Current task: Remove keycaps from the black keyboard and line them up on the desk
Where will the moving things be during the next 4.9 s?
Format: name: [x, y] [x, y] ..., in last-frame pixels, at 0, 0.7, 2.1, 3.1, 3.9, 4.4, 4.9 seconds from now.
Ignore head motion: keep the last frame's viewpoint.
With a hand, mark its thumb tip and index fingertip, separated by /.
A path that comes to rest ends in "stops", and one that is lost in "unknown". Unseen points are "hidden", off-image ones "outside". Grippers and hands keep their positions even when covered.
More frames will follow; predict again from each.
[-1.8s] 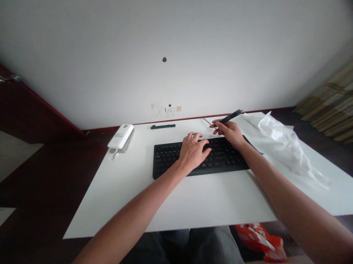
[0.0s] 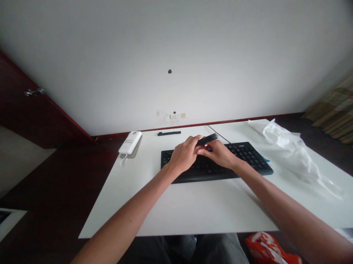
black keycap puller: [206, 140] [149, 132] [153, 132] stops
left hand: [199, 147]/[203, 137] [153, 135]/[154, 134] [156, 136]/[157, 135] stops
right hand: [197, 152]/[195, 149] [200, 149]/[201, 150] [187, 136]/[185, 135] [183, 134]/[182, 133] [186, 130]/[186, 129] [204, 152]/[205, 152] [207, 153]/[207, 156]

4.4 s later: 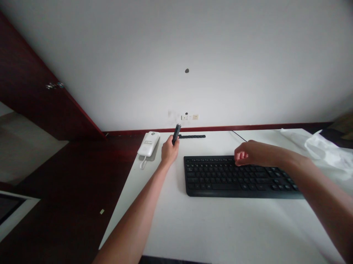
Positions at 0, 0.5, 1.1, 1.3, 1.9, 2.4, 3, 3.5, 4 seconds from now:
black keycap: hidden hidden [222, 142] [213, 134] [211, 136] [211, 136] [208, 136] stops
right hand: [236, 163]/[238, 163] [241, 164]/[240, 167] [226, 144]/[222, 142] [215, 136]/[212, 133] [214, 138]/[210, 135] [214, 138]/[212, 137] [212, 137]/[210, 136] [211, 137]/[208, 136] [210, 138]/[207, 136]

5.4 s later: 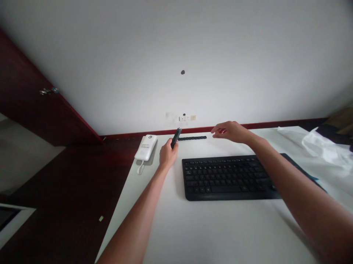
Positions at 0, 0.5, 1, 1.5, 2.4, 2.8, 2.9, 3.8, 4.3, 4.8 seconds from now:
right hand: [214, 137]/[212, 135] [242, 165]/[238, 163] [215, 135]/[213, 132] [210, 137]/[208, 135] [211, 138]/[206, 135] [211, 138]/[205, 134] [211, 138]/[205, 134] [223, 135]/[218, 133] [248, 164]/[247, 163] [244, 163]/[244, 164]

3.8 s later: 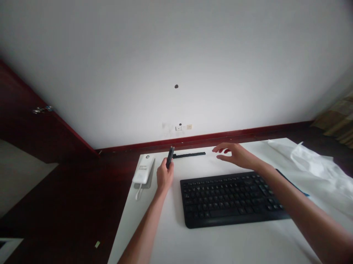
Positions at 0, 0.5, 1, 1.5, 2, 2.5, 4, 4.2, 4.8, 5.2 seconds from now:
black keycap: hidden hidden hidden [218, 151] [212, 152] stops
right hand: [218, 156]/[214, 153] [244, 186]/[243, 183] [241, 184]/[241, 185] [219, 154]/[219, 152] [213, 153]/[211, 151] [213, 154]/[209, 153] [215, 154]/[212, 154] [216, 155]/[213, 153] [215, 153]/[207, 151] [213, 154]/[211, 152]

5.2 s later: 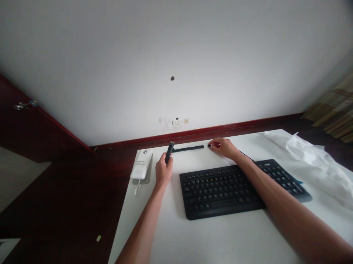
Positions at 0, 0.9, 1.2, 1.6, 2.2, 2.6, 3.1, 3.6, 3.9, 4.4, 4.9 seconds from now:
black keycap puller: [169, 153] [169, 152] [169, 152] [169, 153] [170, 153] [169, 153] [182, 157] [192, 151] [196, 148] [196, 150] [197, 152]
left hand: [171, 157]/[172, 156] [171, 157]/[173, 156] [172, 157]/[173, 156] [171, 157]/[173, 156] [171, 158]/[173, 156] [171, 157]/[172, 156] [184, 161]/[183, 159] [182, 160]/[181, 157] [175, 156]/[178, 163] [175, 157]/[179, 167] [174, 157]/[177, 167]
right hand: [212, 147]/[209, 145] [210, 147]/[207, 145] [210, 147]/[206, 145] [210, 147]/[208, 145] [209, 147]/[208, 147] [209, 147]/[208, 145] [186, 165]/[185, 159] [193, 148]/[191, 149] [198, 143]/[195, 146] [198, 142]/[194, 148] [194, 152]/[193, 150]

